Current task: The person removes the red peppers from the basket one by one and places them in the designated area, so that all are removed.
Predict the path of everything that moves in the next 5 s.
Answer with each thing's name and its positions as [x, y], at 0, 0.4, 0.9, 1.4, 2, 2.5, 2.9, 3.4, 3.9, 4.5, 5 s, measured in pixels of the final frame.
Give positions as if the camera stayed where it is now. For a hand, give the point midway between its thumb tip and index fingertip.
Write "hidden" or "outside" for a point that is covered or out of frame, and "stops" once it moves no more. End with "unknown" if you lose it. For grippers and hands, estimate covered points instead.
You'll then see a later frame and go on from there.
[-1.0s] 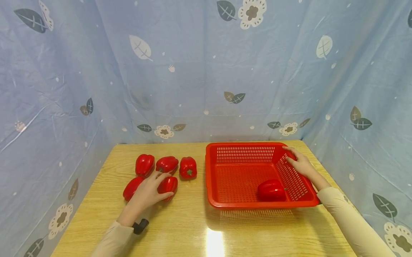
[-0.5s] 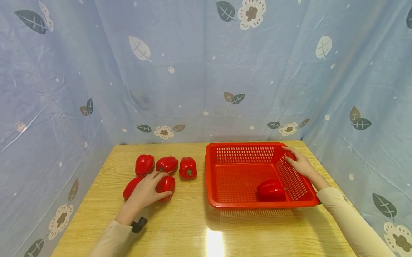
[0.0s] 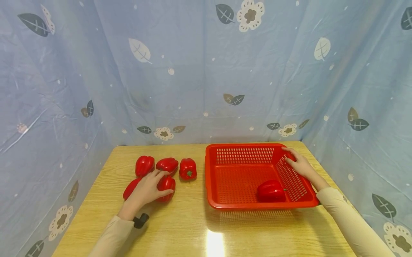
left hand: [171, 183] [177, 180] [187, 174] [197, 167] [212, 161] [225, 160] [236, 159] [254, 159] [267, 166] [275, 172] [279, 178]

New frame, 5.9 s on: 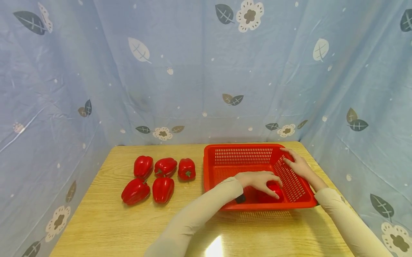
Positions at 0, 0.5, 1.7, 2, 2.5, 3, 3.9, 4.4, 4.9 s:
red bell pepper: [269, 191] [268, 191] [265, 186] [261, 180] [251, 173] [239, 170] [215, 171] [202, 169] [192, 173]
left hand: [282, 194] [279, 194] [273, 185] [269, 180] [258, 173] [245, 169] [219, 168] [206, 167] [196, 171]

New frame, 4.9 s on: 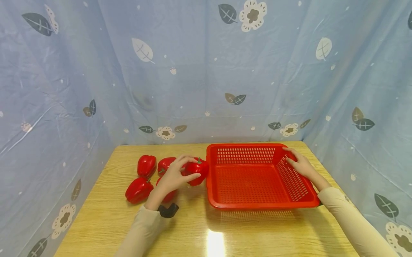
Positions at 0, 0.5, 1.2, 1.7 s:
red bell pepper: [195, 171] [191, 179] [189, 188] [190, 190]
left hand: [200, 169] [197, 178] [196, 186] [194, 187]

